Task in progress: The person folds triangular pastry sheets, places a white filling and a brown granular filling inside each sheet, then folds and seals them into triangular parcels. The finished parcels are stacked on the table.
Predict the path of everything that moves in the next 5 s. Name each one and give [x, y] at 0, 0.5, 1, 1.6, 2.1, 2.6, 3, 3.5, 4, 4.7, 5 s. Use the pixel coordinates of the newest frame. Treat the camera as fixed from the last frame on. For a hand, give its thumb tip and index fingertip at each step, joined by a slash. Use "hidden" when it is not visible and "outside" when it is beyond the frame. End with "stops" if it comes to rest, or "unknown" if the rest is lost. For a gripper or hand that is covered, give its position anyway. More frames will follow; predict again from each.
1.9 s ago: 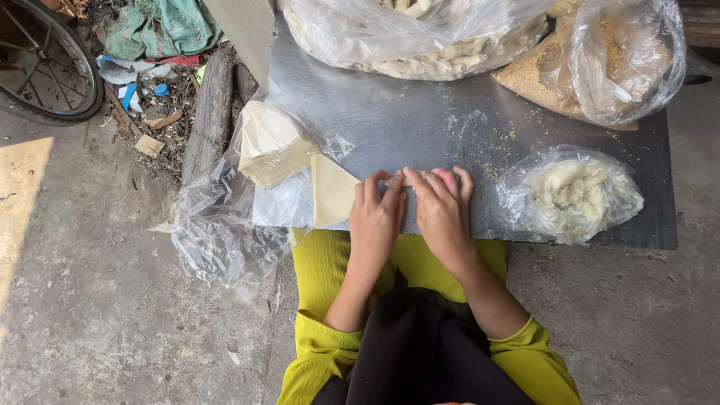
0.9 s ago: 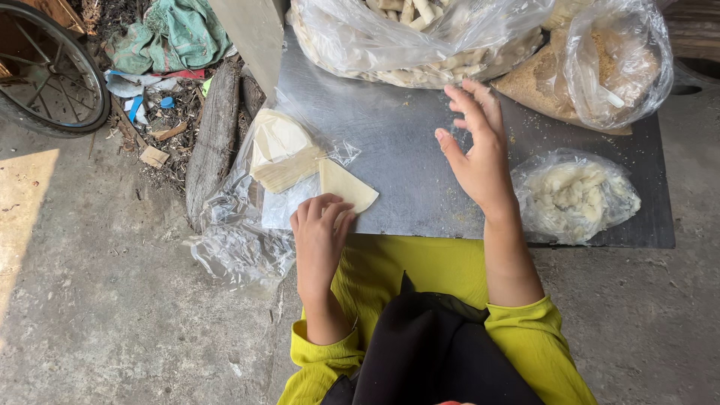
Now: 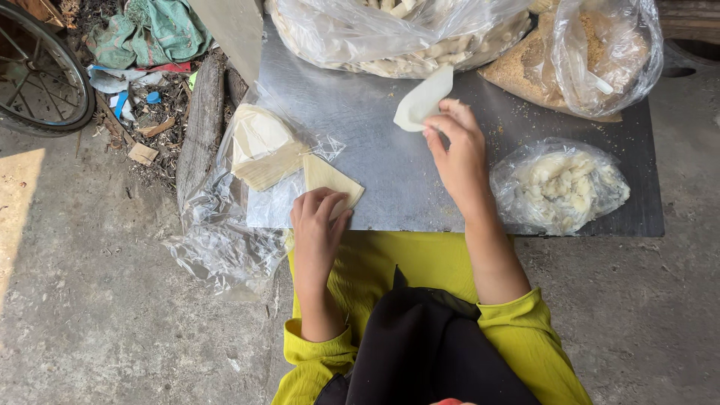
triangular pastry sheet: [423, 101] [409, 122] [441, 72] [412, 119] [407, 116] stops
triangular pastry sheet: hidden hidden hidden hidden hidden [312, 181] [364, 147] [416, 138] [403, 138] stops
triangular pastry sheet: hidden hidden hidden hidden hidden hidden hidden hidden [317, 179] [403, 131] [410, 161]
left hand: [350, 212]/[344, 194] [340, 218]/[333, 201] [337, 215]/[333, 208] [338, 217]/[333, 208] [330, 210]/[327, 203] [321, 212]/[316, 203] [332, 219]/[325, 202] [329, 215]/[326, 206] [323, 207]/[322, 198] [338, 219]/[330, 202] [330, 212]/[327, 207]
right hand: [425, 130]/[428, 121] [428, 136]/[430, 133] [452, 64]/[453, 61] [439, 139]/[442, 133] [370, 206]/[358, 185] [347, 213]/[339, 202] [393, 132]/[389, 127] [428, 168]/[427, 158] [359, 214]/[351, 185] [422, 161]/[423, 151] [421, 191]/[421, 180]

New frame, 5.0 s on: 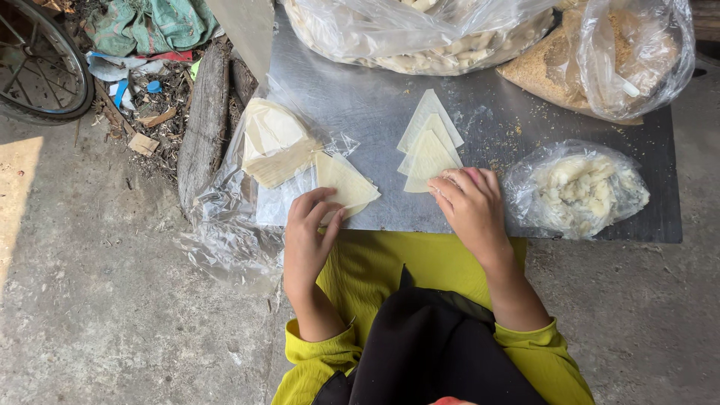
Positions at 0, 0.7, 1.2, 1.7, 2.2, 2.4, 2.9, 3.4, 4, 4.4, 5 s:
triangular pastry sheet: hidden [359, 168] [435, 181] [437, 192] [440, 181] stops
triangular pastry sheet: hidden hidden hidden hidden hidden [343, 183] [340, 185] [407, 173] [436, 198] [439, 206] [444, 210]
left hand: [340, 213]/[337, 207] [348, 225]/[338, 202] [345, 218]/[341, 211] [344, 219]/[341, 207] [342, 218]/[338, 211] [341, 217]/[335, 210] [343, 223]/[337, 210] [339, 212]/[332, 189] [391, 226]/[390, 203] [420, 234]/[418, 227] [426, 236]/[421, 215]
right hand: [433, 193]/[433, 182] [368, 163]/[369, 154] [444, 203]/[445, 192] [452, 217]/[452, 197] [403, 219]/[398, 206] [375, 216]/[365, 199] [361, 213]/[357, 205] [409, 155]/[404, 151] [458, 231]/[451, 219] [453, 241]/[449, 232] [602, 217]/[582, 185]

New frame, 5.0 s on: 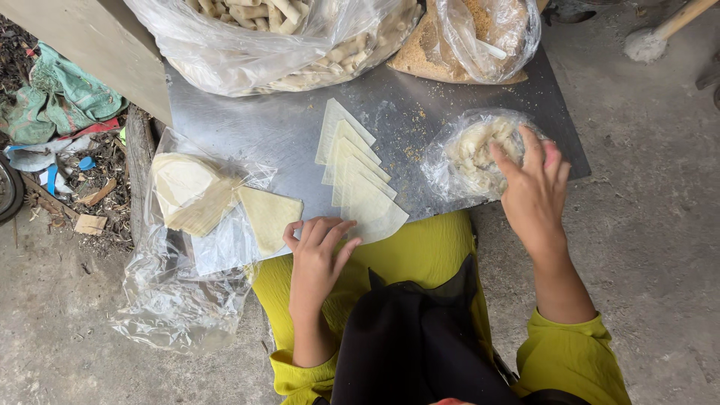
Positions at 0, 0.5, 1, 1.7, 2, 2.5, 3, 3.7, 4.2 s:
triangular pastry sheet: [358, 179] [358, 179] [358, 179] [358, 179] hidden hidden hidden [363, 164] [360, 167]
left hand: [360, 241]/[350, 223] [357, 233]/[351, 218] [352, 231]/[346, 218] [363, 228]/[336, 191] [368, 223]/[334, 188] [367, 222]/[330, 187] [366, 221]/[331, 187] [366, 221]/[330, 187] [365, 220]/[338, 186]
right hand: [519, 176]/[493, 151] [521, 174]/[497, 154] [515, 172]/[494, 148] [466, 182]/[435, 173] [397, 196]/[358, 185] [400, 191]/[355, 178] [400, 176]/[348, 171] [409, 157]/[355, 136] [406, 136]/[370, 108]

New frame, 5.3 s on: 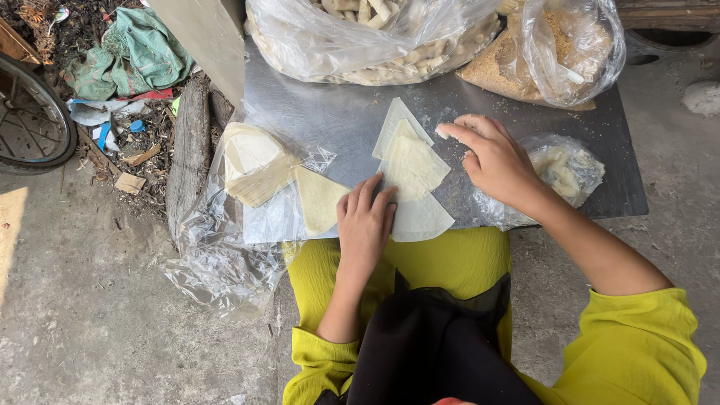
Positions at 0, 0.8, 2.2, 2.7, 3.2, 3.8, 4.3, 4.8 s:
triangular pastry sheet: [417, 168] [416, 168] [440, 173] [450, 156] stops
left hand: [392, 206]/[390, 188] [392, 197]/[387, 182] [395, 182]/[381, 152] stops
right hand: [470, 157]/[445, 128] [451, 169]/[428, 152] [439, 135]/[401, 111] [454, 143]/[413, 124] [439, 123]/[402, 100] [439, 104]/[404, 90] [449, 127]/[402, 121] [435, 99]/[396, 91]

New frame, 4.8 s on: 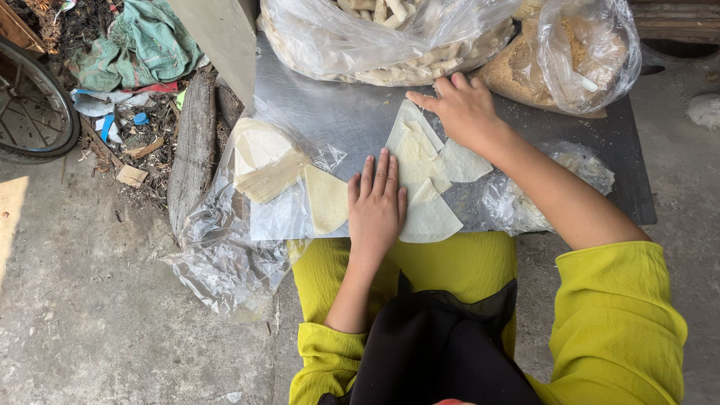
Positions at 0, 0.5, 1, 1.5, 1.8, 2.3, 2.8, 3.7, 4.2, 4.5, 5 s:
triangular pastry sheet: [429, 216] [429, 216] [429, 216] [429, 218] [429, 214] [429, 205] [426, 174] [409, 205] stops
white plastic spoon: [585, 83] [585, 83] [572, 84] [561, 84] [573, 58] [579, 73] [588, 59] [437, 213] [430, 210] [432, 211] [437, 203]
left hand: [402, 188]/[388, 156] [400, 188]/[388, 157] [402, 194]/[397, 171] [419, 252]/[422, 230] [415, 240]/[417, 228] [414, 213]/[411, 209] [420, 189]/[422, 182] [399, 233]/[402, 225] [399, 232]/[399, 224] [400, 231]/[400, 223] [400, 226]/[401, 219]
right hand: [445, 103]/[407, 94] [444, 121]/[401, 113] [539, 83]/[525, 65] [559, 90]/[570, 79] [590, 70]/[585, 61] [602, 76]/[579, 69] [620, 71]/[600, 61] [463, 220]/[452, 209] [462, 220]/[450, 209] [460, 219]/[450, 208] [463, 216]/[456, 204]

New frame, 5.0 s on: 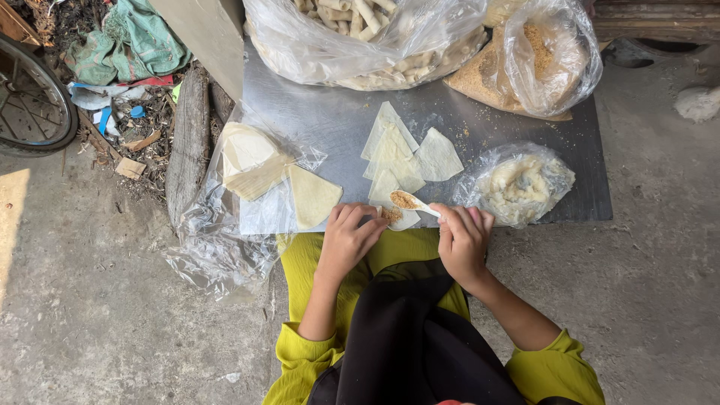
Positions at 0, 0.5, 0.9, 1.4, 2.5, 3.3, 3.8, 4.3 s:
white plastic spoon: [417, 205] [577, 83] [553, 72] stops
left hand: [383, 226]/[383, 220] [386, 230]/[388, 212] [386, 228]/[388, 219] [384, 230]/[388, 221] [388, 211]/[388, 202] [386, 203]/[389, 194] [390, 198]/[389, 186] [388, 193]/[388, 182]
right hand: [442, 216]/[435, 206] [598, 107]/[589, 92] [469, 183]/[474, 176] [408, 228]/[406, 210] [397, 211]/[398, 201] [401, 203]/[398, 192] [403, 195]/[399, 187] [403, 192]/[401, 180]

